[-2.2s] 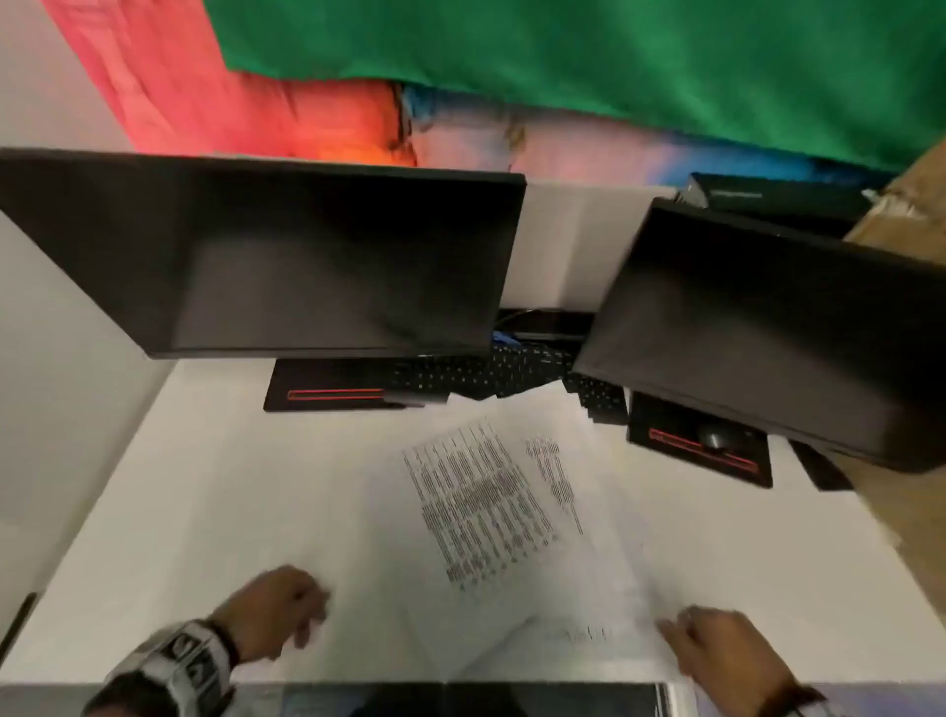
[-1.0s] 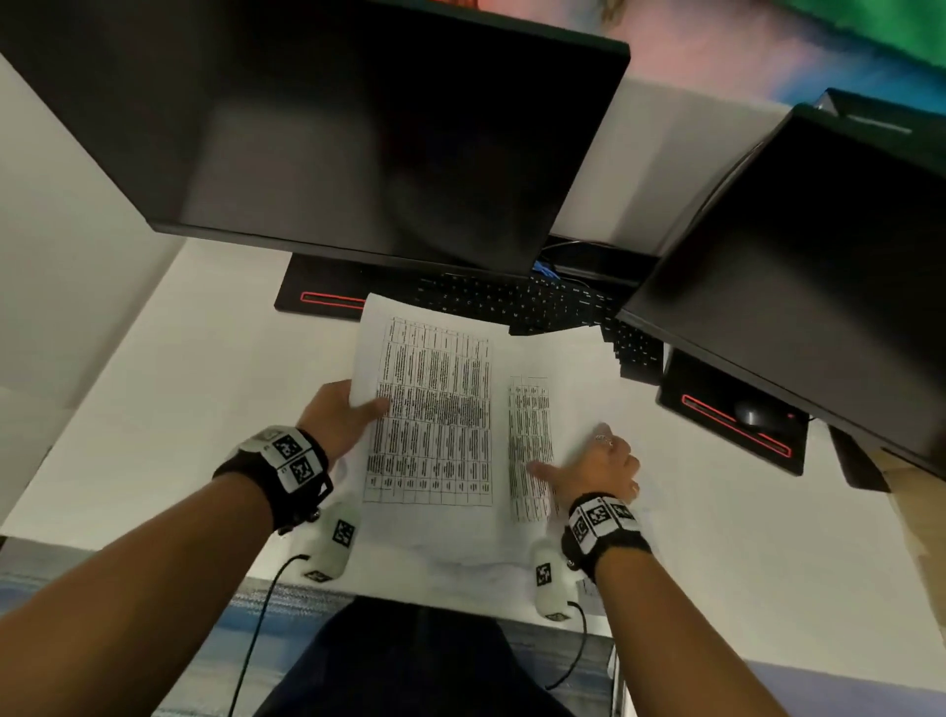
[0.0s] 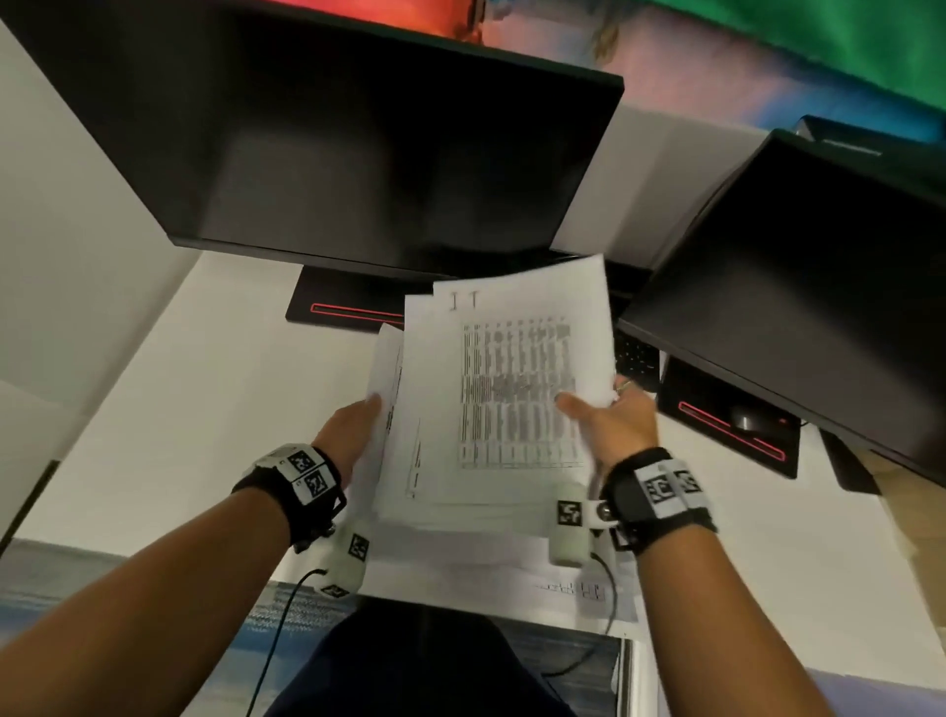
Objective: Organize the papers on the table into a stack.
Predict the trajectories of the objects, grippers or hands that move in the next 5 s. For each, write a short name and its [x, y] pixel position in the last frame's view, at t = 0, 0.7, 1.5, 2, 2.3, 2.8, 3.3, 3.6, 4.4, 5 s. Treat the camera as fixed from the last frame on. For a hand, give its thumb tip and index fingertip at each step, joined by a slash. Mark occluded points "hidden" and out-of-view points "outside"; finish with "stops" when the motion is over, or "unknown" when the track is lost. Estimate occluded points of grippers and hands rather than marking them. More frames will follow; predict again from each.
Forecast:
stack of printed white papers: [495, 402] [430, 413] [417, 414] [500, 401] [465, 430] [508, 299] [492, 366] [486, 363] [407, 392] [391, 396]
left hand: [385, 393]/[384, 414] [372, 424]/[367, 407] [359, 425]/[355, 410] [388, 409]/[400, 427] [426, 427]/[400, 423] [407, 336]/[399, 306] [425, 359]/[416, 338] [427, 363]/[422, 352] [356, 386]/[334, 403] [342, 388]/[331, 410]
right hand: [560, 397]/[586, 379] [538, 457]/[615, 444] [647, 379]/[654, 360] [594, 395]/[605, 377] [536, 449]/[557, 424] [568, 363]/[589, 344] [536, 386]/[562, 367] [509, 444]/[592, 438] [542, 480]/[599, 416] [561, 475]/[622, 428]

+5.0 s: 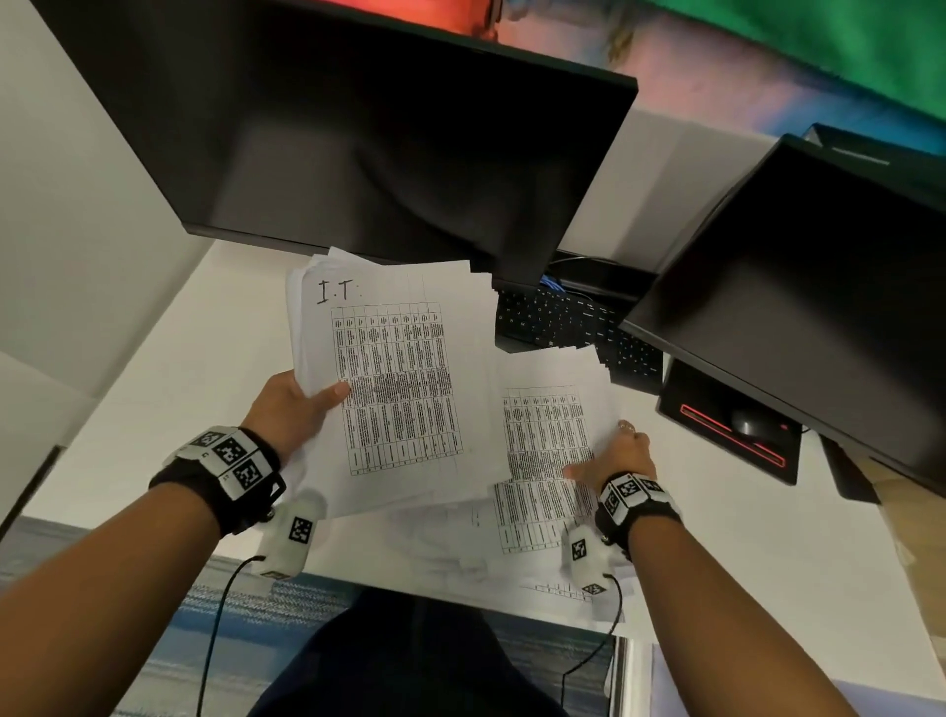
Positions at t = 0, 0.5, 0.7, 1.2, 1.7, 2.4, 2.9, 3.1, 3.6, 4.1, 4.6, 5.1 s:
stack of printed white papers: [398, 387] [414, 415] [415, 421] [422, 432] [480, 399] [442, 420] [460, 341] [461, 368] [461, 372] [409, 420] [402, 423] [401, 422]
left hand: [349, 378]/[338, 399] [370, 401]/[358, 409] [372, 405]/[361, 408] [380, 416]/[367, 421] [359, 374]/[371, 403] [399, 415]/[374, 399] [381, 331]/[371, 330] [407, 346]/[374, 321] [410, 371]/[401, 353] [362, 390]/[349, 403] [357, 401]/[341, 423] [357, 398]/[340, 420]
right hand: [562, 472]/[624, 429] [612, 429]/[618, 427] [601, 463]/[618, 448] [704, 301]/[713, 291] [565, 390]/[575, 373] [495, 431]/[533, 406] [534, 367]/[551, 343] [520, 380]/[554, 336] [499, 396]/[537, 379] [544, 467]/[618, 452] [574, 459]/[620, 448] [575, 466]/[594, 455]

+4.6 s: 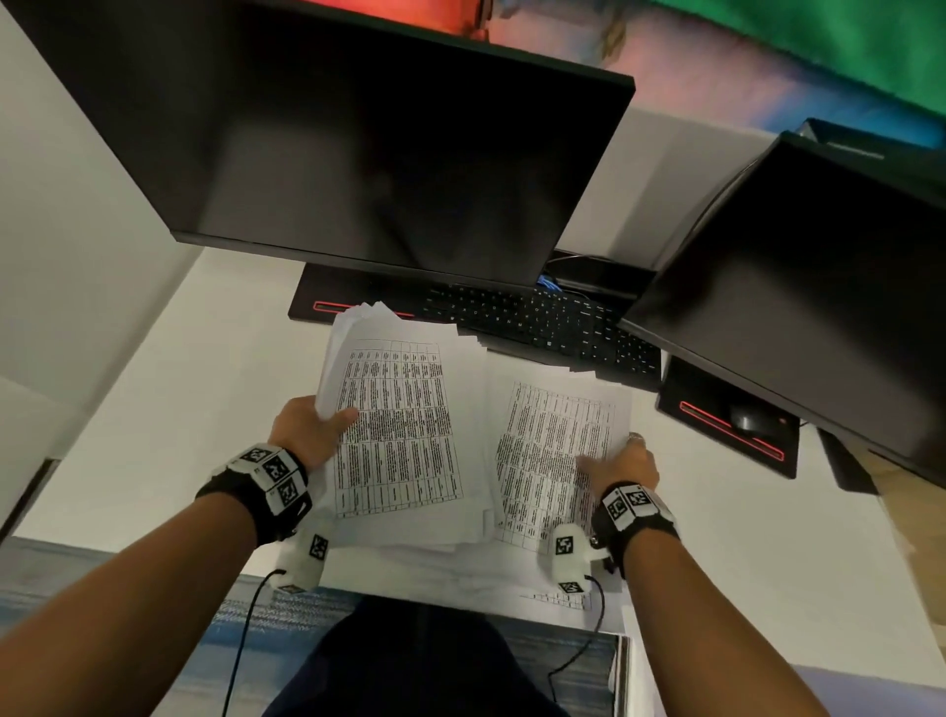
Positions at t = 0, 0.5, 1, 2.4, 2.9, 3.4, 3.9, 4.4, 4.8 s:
stack of printed white papers: [402, 429] [401, 428] [401, 437] [410, 439] [409, 444] [413, 486] [423, 439] [434, 401] [462, 372]
left hand: [355, 409]/[340, 431] [355, 405]/[338, 428] [368, 410]/[358, 421] [339, 424]/[332, 418] [346, 426]/[340, 417] [343, 442]/[336, 442] [357, 388]/[340, 409] [370, 401]/[365, 371] [399, 374]/[358, 320]
right hand: [576, 460]/[621, 447] [577, 467]/[595, 455] [607, 363]/[618, 348] [535, 463]/[571, 454] [640, 324]/[667, 305] [582, 356]/[586, 339] [504, 434]/[530, 403] [488, 418]/[537, 387] [518, 378]/[553, 331]

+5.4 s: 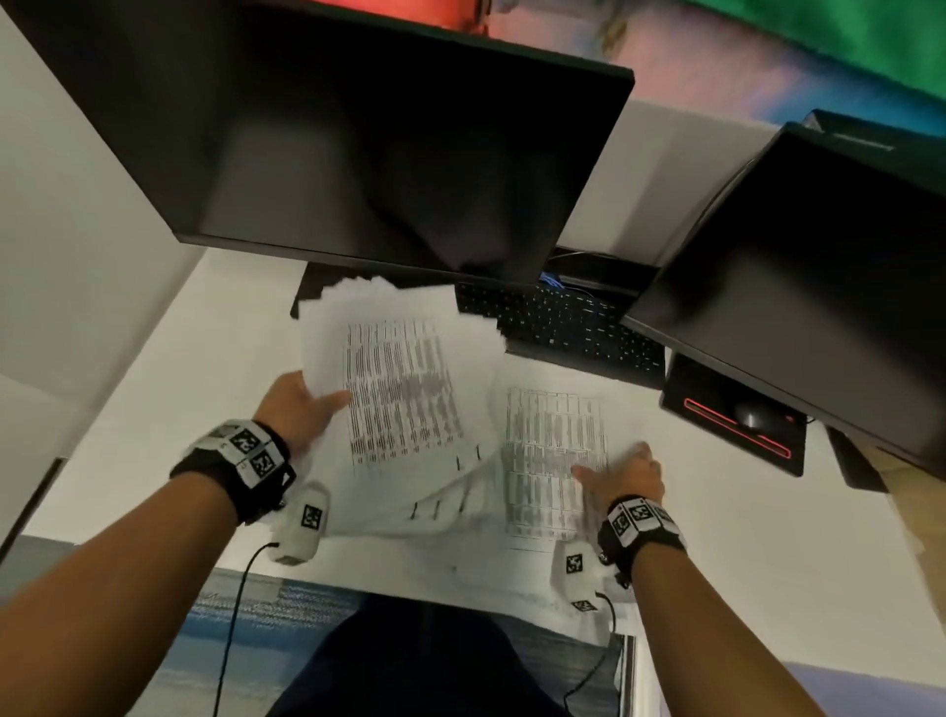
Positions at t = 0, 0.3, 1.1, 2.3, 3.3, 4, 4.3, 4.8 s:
stack of printed white papers: [402, 402] [401, 428] [398, 458] [446, 370] [419, 369] [401, 439] [404, 439] [389, 440]
left hand: [350, 389]/[341, 390] [349, 413]/[337, 414] [380, 423]/[366, 423] [378, 379]/[374, 355] [371, 350]/[364, 341] [355, 422]/[334, 428] [355, 423]/[338, 427] [340, 427]/[322, 428]
right hand: [568, 466]/[637, 452] [571, 457]/[622, 442] [652, 302]/[664, 278] [493, 396]/[545, 362] [575, 476]/[669, 480] [528, 454]/[562, 461] [528, 449]/[577, 447] [570, 366]/[603, 352]

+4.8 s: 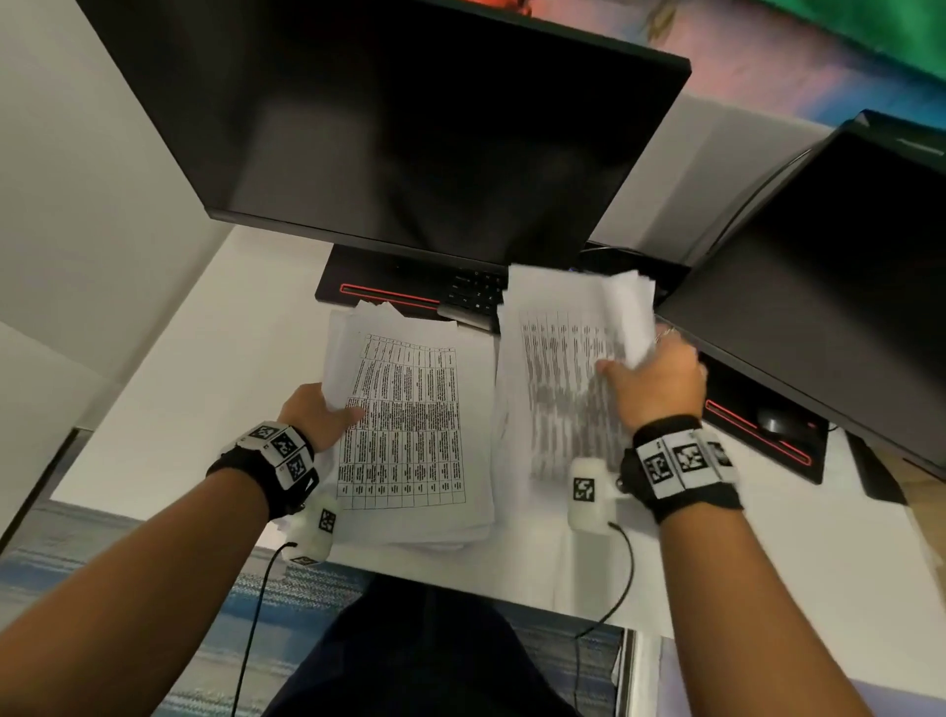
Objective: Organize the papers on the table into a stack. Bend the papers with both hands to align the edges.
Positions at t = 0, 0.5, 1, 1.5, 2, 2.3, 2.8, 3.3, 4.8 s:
stack of printed white papers: [409, 426] [511, 425] [482, 433] [485, 441] [553, 306] [526, 370] [520, 367] [529, 364] [534, 362]
left hand: [362, 411]/[343, 410] [421, 410]/[409, 419] [433, 362]/[407, 363] [448, 395]/[425, 397] [463, 300]/[448, 272] [472, 324]/[423, 282] [442, 278]/[434, 259] [488, 332]/[436, 251] [460, 262]/[466, 260]
right hand: [599, 361]/[632, 349] [588, 359]/[615, 335] [550, 400]/[590, 381] [525, 428]/[569, 420] [610, 360]/[630, 344] [583, 379]/[643, 329] [620, 346]/[643, 324] [653, 332]/[665, 327] [637, 335]/[657, 322]

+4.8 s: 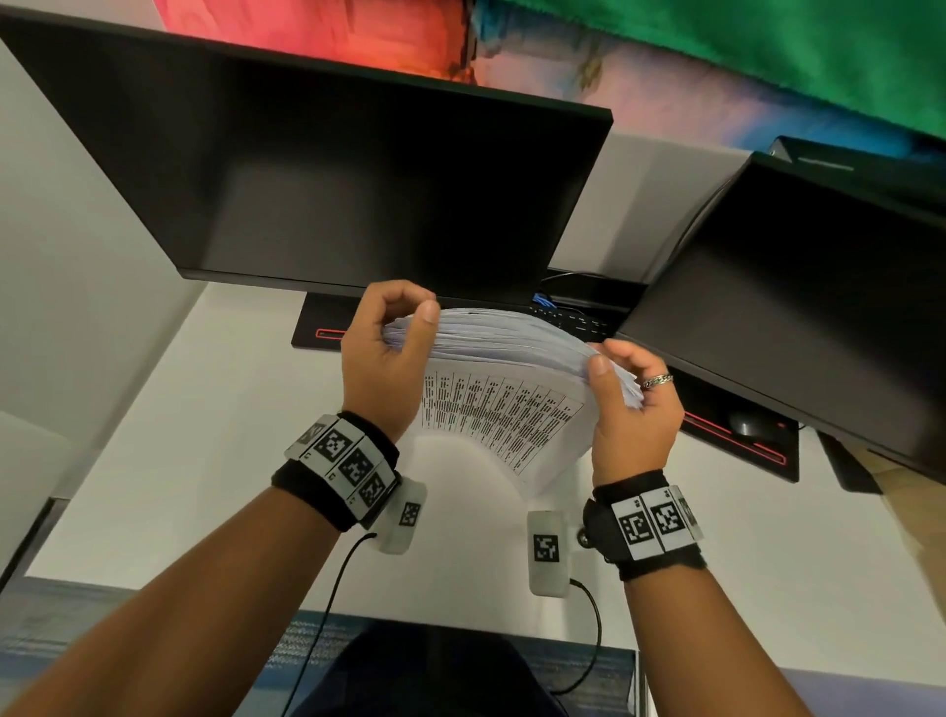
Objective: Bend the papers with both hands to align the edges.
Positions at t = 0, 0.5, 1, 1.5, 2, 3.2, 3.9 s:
stack of printed white papers: [500, 392] [500, 383] [501, 388] [493, 394] [492, 387] [514, 373] [478, 381]
left hand: [421, 305]/[427, 302] [425, 286]/[427, 275] [448, 348]/[437, 326] [423, 321]/[410, 308] [417, 329]/[394, 289] [467, 334]/[461, 327] [463, 331]/[456, 321]
right hand: [593, 358]/[610, 345] [607, 351]/[610, 341] [566, 371]/[590, 353] [573, 365]/[600, 346] [557, 394]/[614, 346] [576, 360]/[595, 346] [556, 377]/[576, 329]

